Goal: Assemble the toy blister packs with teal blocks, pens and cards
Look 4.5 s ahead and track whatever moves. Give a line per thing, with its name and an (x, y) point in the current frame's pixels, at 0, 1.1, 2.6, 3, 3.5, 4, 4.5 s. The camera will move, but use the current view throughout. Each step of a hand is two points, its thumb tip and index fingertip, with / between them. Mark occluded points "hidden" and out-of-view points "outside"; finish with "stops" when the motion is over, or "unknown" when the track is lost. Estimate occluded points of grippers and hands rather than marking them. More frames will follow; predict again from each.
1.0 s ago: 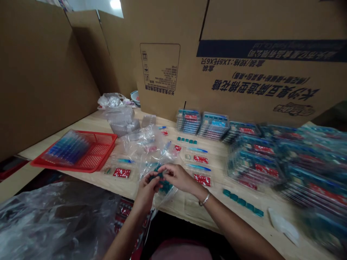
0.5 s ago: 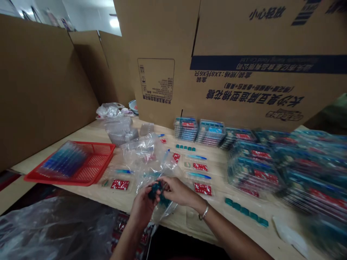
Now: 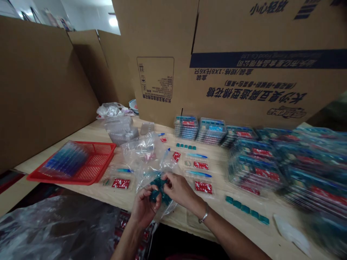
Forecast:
clear plastic bag of teal blocks: (152, 172) (152, 172) (156, 169) (162, 124) (158, 131) stops
handful of teal blocks: (155, 194) (155, 190) (148, 201) (150, 206) (177, 205) (191, 236) (185, 213)
clear plastic strip tray: (196, 220) (196, 220) (196, 220) (196, 220) (196, 220) (196, 220) (215, 221)
left hand: (153, 193)/(155, 189) (151, 179)/(159, 182) (147, 193)/(152, 190) (145, 198)/(153, 193) (176, 201)/(177, 195) (196, 238)/(187, 229) (193, 216)/(185, 211)
right hand: (168, 185)/(162, 181) (169, 190)/(164, 190) (176, 165)/(173, 160) (184, 129)/(183, 121) (183, 215)/(181, 210) (196, 247)/(193, 242) (195, 216)/(192, 213)

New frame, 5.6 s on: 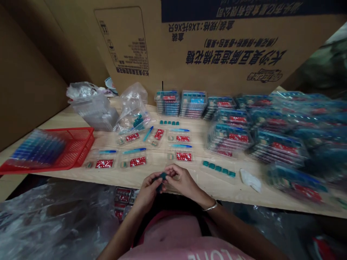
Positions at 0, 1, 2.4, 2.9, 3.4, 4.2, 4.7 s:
handful of teal blocks: (160, 181) (169, 180) (164, 185) (171, 179) (178, 177) (166, 183) (167, 185)
left hand: (165, 179)/(164, 174) (171, 182)/(173, 177) (165, 172)/(169, 174) unknown
right hand: (166, 178)/(162, 174) (179, 177)/(175, 176) (178, 183)/(178, 184) (169, 183)/(163, 180) (181, 181)/(182, 178) (182, 181)/(180, 182) (183, 180)/(182, 180)

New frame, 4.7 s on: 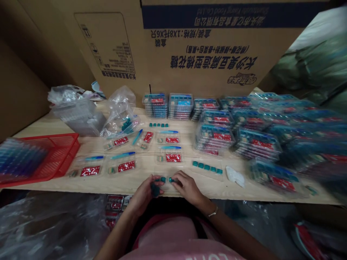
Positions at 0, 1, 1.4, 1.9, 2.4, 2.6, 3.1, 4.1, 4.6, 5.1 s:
handful of teal blocks: (156, 189) (158, 181) (162, 195) (166, 193) (170, 197) (170, 198) (174, 190) (169, 183) (172, 188) (176, 178)
left hand: (153, 174)/(160, 178) (162, 184)/(159, 178) (169, 201)/(165, 190) (174, 198)/(169, 186) (177, 203)/(173, 197) (178, 203)/(170, 203) (180, 192)/(175, 196) (159, 170)/(170, 172) (172, 190)/(170, 187) (168, 186)/(171, 182)
right hand: (172, 182)/(170, 183) (166, 182)/(165, 184) (167, 198)/(170, 196) (174, 197)/(175, 197) (178, 201)/(177, 202) (180, 203)/(178, 203) (181, 196)/(176, 194) (174, 185)/(170, 183) (173, 192)/(170, 187) (184, 183)/(180, 184)

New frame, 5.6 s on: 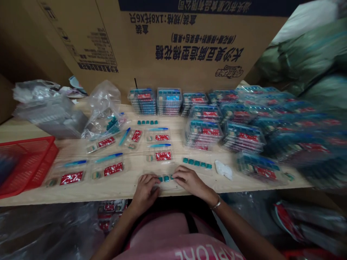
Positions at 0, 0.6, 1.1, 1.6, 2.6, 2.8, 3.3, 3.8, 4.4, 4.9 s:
handful of teal blocks: (165, 178) (159, 183) hidden hidden (150, 200) (149, 194) (157, 189) (155, 185) (155, 185) (151, 196)
clear plastic strip tray: (165, 178) (159, 183) hidden hidden (152, 198) (150, 193) (157, 189) (156, 185) (155, 185) (151, 196)
left hand: (157, 187)/(161, 184) (144, 192)/(145, 182) unknown
right hand: (175, 178)/(172, 180) (171, 183)/(167, 177) (134, 171)/(130, 175) unknown

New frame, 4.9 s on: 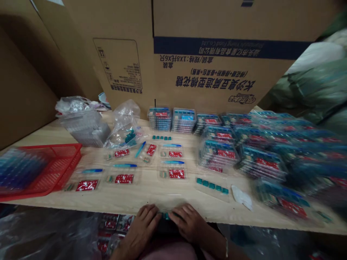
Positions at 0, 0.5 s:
handful of teal blocks: (165, 216) (168, 158)
clear plastic strip tray: (165, 216) (169, 159)
left hand: (154, 222)/(162, 216) (141, 180)/(142, 167)
right hand: (178, 224)/(169, 216) (176, 166)/(170, 158)

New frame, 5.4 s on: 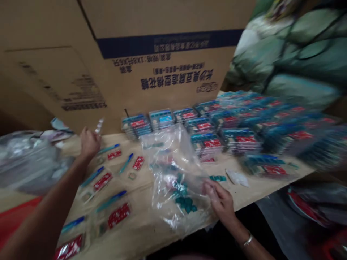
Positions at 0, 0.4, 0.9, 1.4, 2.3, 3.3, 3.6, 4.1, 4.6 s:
clear plastic bag of teal blocks: (175, 181) (256, 139) (271, 165) (214, 167) (127, 165) (110, 178) (112, 179) stops
clear plastic strip tray: (99, 126) (162, 231) (169, 225) (168, 227) (165, 231) stops
left hand: (96, 133)/(92, 136) (151, 259)/(155, 258) (165, 251)/(166, 239) (210, 222)/(207, 211) (129, 221)/(128, 191) (120, 209)/(124, 209) (120, 208)/(123, 211) (116, 207)/(121, 198) (119, 212)/(123, 210)
right hand: (206, 187)/(200, 180) (288, 175)/(282, 167) (305, 194)/(291, 184) (245, 208)/(243, 196) (161, 176)/(156, 169) (130, 194)/(129, 200) (130, 190)/(128, 195) (128, 197)/(122, 203) (136, 207)/(139, 213)

